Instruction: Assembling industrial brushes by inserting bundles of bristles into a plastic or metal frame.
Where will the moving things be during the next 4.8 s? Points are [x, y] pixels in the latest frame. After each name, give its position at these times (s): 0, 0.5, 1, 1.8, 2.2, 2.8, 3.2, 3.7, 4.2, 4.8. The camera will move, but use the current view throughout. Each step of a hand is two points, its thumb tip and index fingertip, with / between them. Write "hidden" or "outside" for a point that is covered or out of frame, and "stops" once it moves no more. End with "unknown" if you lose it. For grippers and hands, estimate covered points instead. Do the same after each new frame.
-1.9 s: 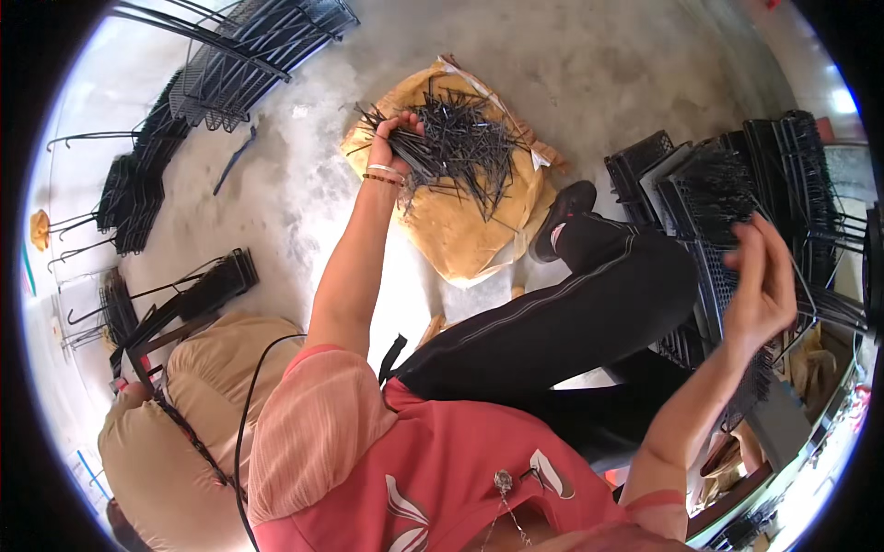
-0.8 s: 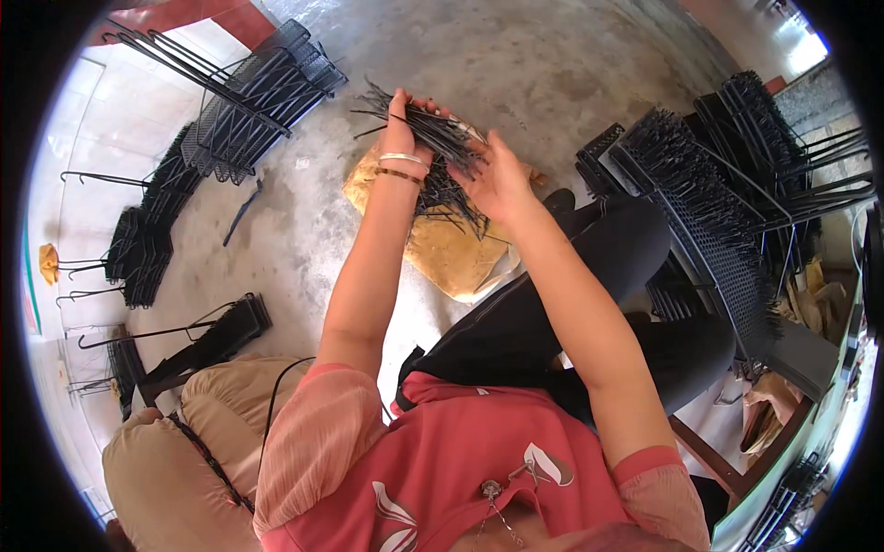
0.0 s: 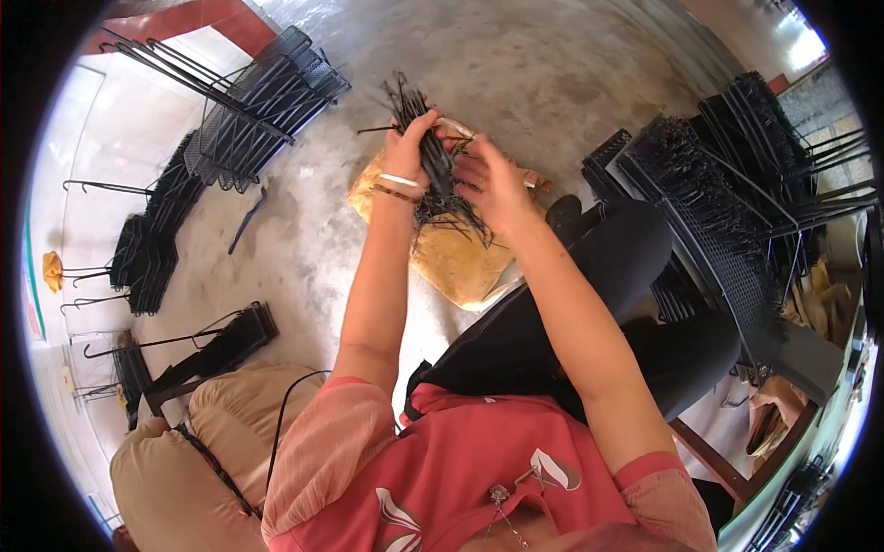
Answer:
bundle of black bristles: [428, 149] [466, 209] [472, 234] [644, 233] [652, 280] [630, 266] stops
left hand: [432, 113]/[427, 101] [486, 213]/[499, 204] [491, 249]/[503, 238] [659, 257]/[660, 240] [664, 296]/[663, 296] [647, 269]/[649, 262] [650, 269]/[651, 266] [652, 263]/[653, 263] [654, 277]/[655, 273] [652, 275]/[648, 272]
right hand: [480, 139]/[460, 151] [469, 145]/[463, 129] [463, 179]/[455, 162] [716, 190]/[698, 181] [717, 261]/[708, 255] [712, 192]/[721, 181] [698, 186]/[708, 170] [709, 200]/[714, 187] [728, 217]/[721, 212] [726, 203]/[731, 198]

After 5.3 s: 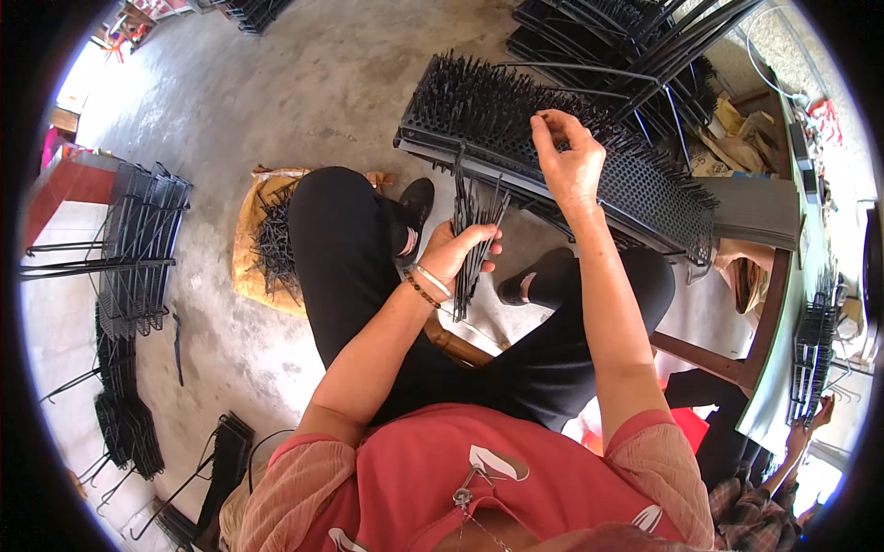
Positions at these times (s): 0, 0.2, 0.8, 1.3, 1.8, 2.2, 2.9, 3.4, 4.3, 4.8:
left hand: [492, 225]/[494, 226] [491, 224]/[493, 225] [486, 217]/[489, 221] [471, 208]/[480, 208] [479, 212]/[484, 214] [487, 218]/[488, 223] [489, 218]/[487, 225] [497, 232]/[500, 222] [508, 244]/[509, 223] [512, 250]/[505, 226]
right hand: [537, 122]/[543, 115] [525, 124]/[530, 121] [519, 128]/[529, 122] [506, 172]/[502, 177] unknown

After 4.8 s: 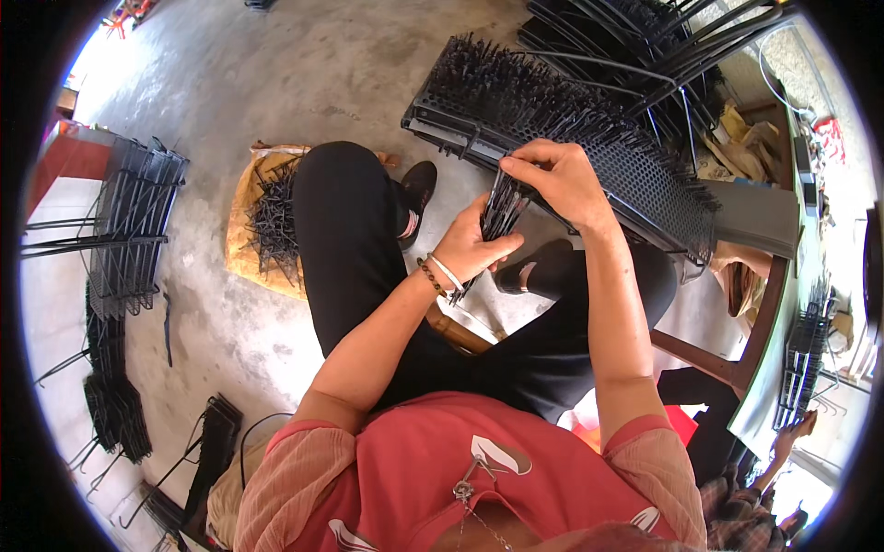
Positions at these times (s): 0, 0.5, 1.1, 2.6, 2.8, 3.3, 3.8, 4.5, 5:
bundle of black bristles: [495, 225] [493, 223] [495, 231] [501, 230] [503, 231] [498, 236] [491, 234] [492, 232] [500, 243]
left hand: [521, 238]/[514, 213] [519, 234]/[515, 209] [523, 237]/[528, 206] [522, 251]/[529, 224] [522, 253]/[530, 226] [521, 247]/[527, 226] [517, 240]/[516, 204] [517, 240]/[516, 209] [524, 256]/[532, 214]
right hand: [508, 167]/[511, 164] [545, 144]/[540, 151] [561, 95]/[560, 90] [509, 168]/[514, 161] [511, 182]/[511, 175] [571, 100]/[571, 94] [550, 98]/[557, 90] [537, 116]/[548, 106] [546, 153]/[539, 156]

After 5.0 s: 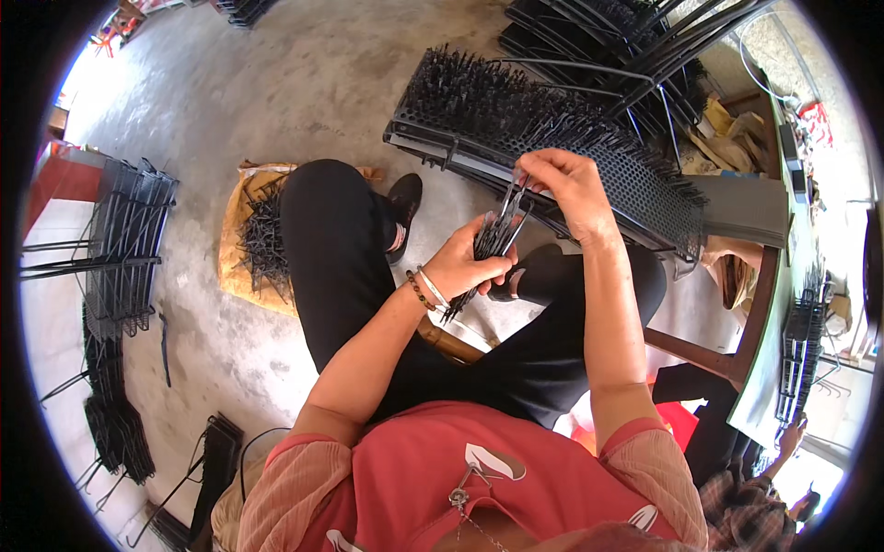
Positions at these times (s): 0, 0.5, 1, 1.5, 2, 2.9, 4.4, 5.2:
bundle of black bristles: [485, 253] [483, 250] [483, 251] [483, 250] [484, 251] [480, 250] [461, 251] [462, 248]
left hand: [509, 264]/[516, 222] [504, 262]/[515, 226] [506, 263]/[515, 227] [505, 264]/[514, 226] [505, 264]/[514, 227] [503, 256]/[514, 240] [481, 214]/[493, 219] [492, 231]/[497, 227]
right hand: [526, 161]/[519, 164] [564, 110]/[562, 108] [550, 113]/[554, 109] [537, 123]/[542, 116] [537, 127]/[541, 121] [534, 122]/[537, 111] [498, 258]/[502, 236] [493, 206]/[498, 216]

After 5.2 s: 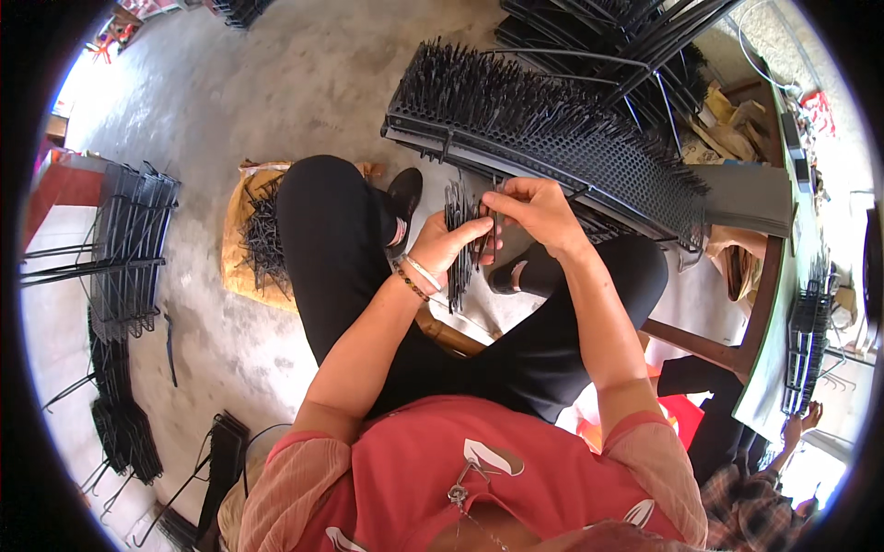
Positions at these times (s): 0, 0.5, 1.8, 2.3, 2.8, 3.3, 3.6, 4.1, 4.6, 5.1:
bundle of black bristles: [460, 239] [462, 237] [467, 237] [467, 238] [466, 238] [466, 236] [467, 232] [479, 237] [484, 242] [490, 245]
left hand: [490, 221]/[495, 218] [481, 214]/[484, 209] [488, 229]/[495, 220] [488, 229]/[496, 219] [488, 228]/[497, 217] [487, 222]/[494, 212] [485, 215]/[494, 204] [498, 225]/[505, 216] [508, 231]/[511, 221] [514, 235]/[519, 225]
right hand: [490, 196]/[496, 207] [538, 118]/[539, 102] [521, 115]/[528, 91] [513, 118]/[518, 93] [517, 119]/[514, 103] [520, 124]/[519, 110] [492, 189]/[489, 186] [501, 179]/[496, 181] [611, 118]/[610, 117] [599, 120]/[601, 116]

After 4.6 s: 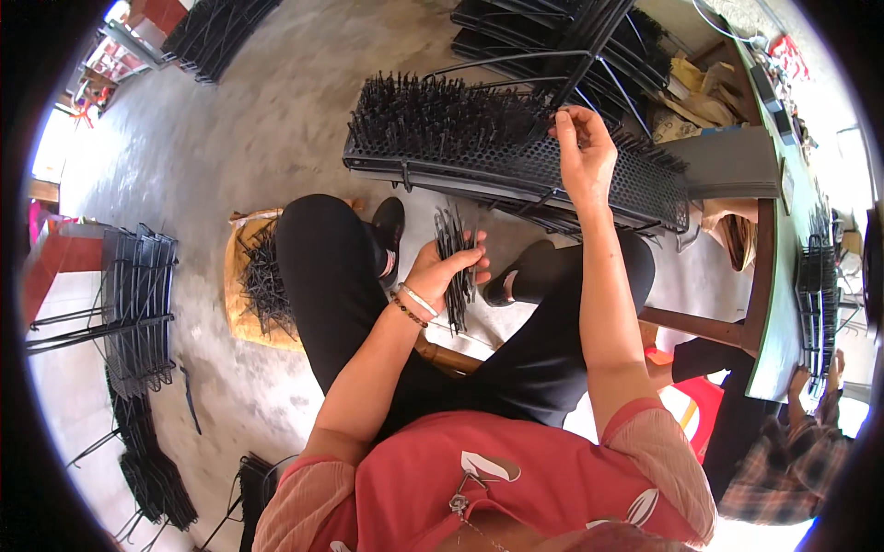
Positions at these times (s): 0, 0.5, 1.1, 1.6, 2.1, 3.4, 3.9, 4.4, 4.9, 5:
bundle of black bristles: [456, 265] [462, 267] [462, 269] [462, 269] [463, 270] [460, 270] [458, 271] [456, 267] [456, 254] [461, 246]
left hand: [476, 251]/[480, 240] [483, 254]/[488, 242] [485, 256]/[489, 245] [485, 256]/[489, 244] [482, 258]/[489, 246] [481, 260]/[487, 247] [479, 258]/[483, 248] [478, 255]/[485, 242] [479, 240]/[487, 230] [483, 231]/[491, 220]
right hand: [559, 117]/[560, 116] [548, 121]/[550, 116] [532, 128]/[537, 121] [531, 137]/[537, 129] [528, 136]/[534, 129] [530, 92]/[536, 89] [531, 119]/[533, 115] [529, 139]/[532, 131] [518, 163]/[517, 156] [496, 187]/[496, 188]

